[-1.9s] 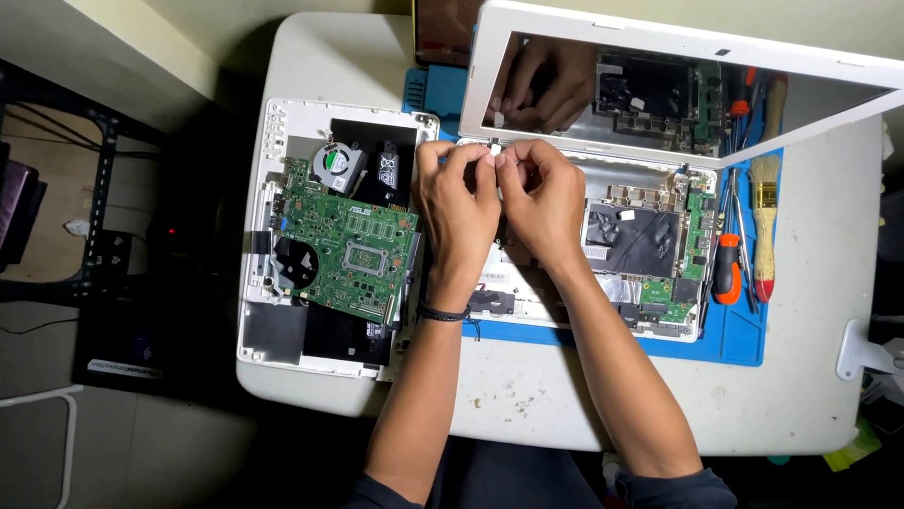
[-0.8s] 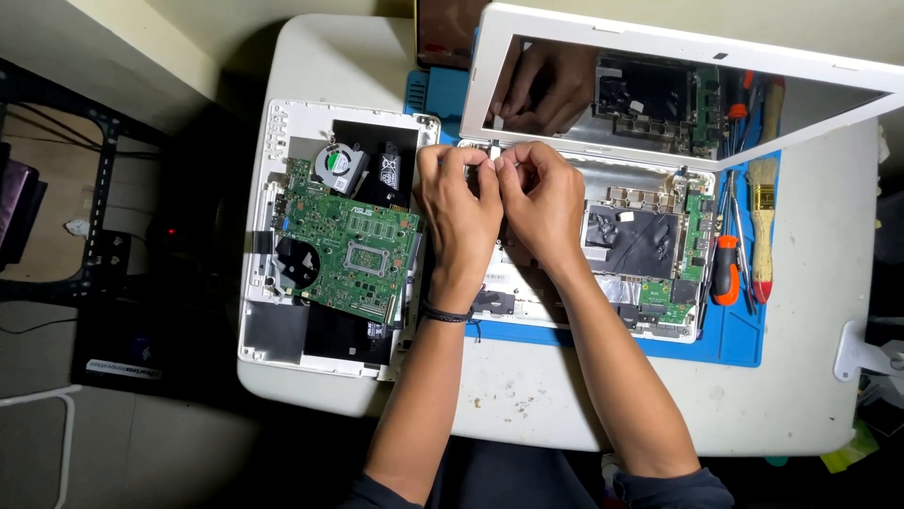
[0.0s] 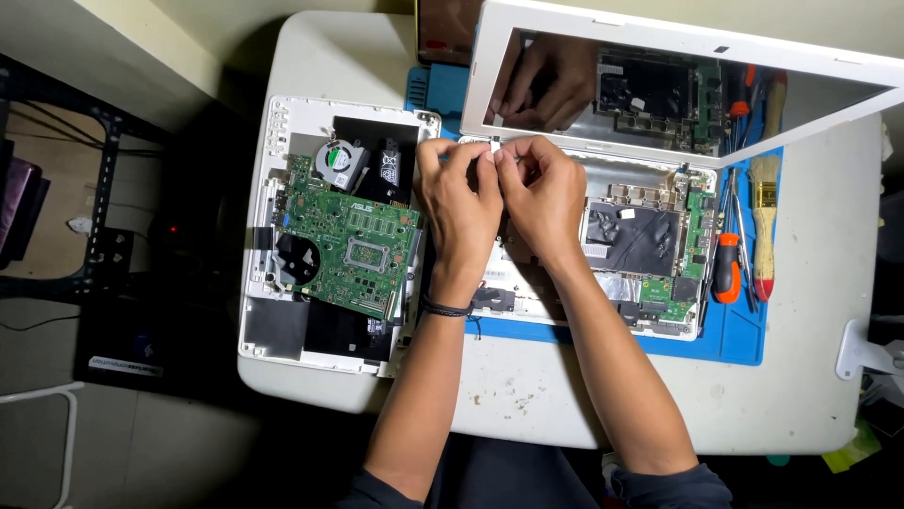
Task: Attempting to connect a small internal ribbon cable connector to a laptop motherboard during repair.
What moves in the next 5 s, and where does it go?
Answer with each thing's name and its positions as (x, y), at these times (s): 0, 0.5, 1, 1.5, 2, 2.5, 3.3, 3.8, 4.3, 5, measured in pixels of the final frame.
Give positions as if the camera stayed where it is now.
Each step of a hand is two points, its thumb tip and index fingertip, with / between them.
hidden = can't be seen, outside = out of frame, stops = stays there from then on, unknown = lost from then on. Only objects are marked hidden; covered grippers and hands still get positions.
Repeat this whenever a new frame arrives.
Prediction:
small white ribbon cable connector: (494, 146) (495, 147) (498, 146) (500, 147) (502, 146) (512, 148) stops
left hand: (486, 155)/(486, 153) (486, 152)/(486, 151) (486, 163)/(490, 154) (487, 168)/(486, 160) (477, 174)/(475, 160) (471, 188)/(469, 167) (482, 179)/(477, 164) stops

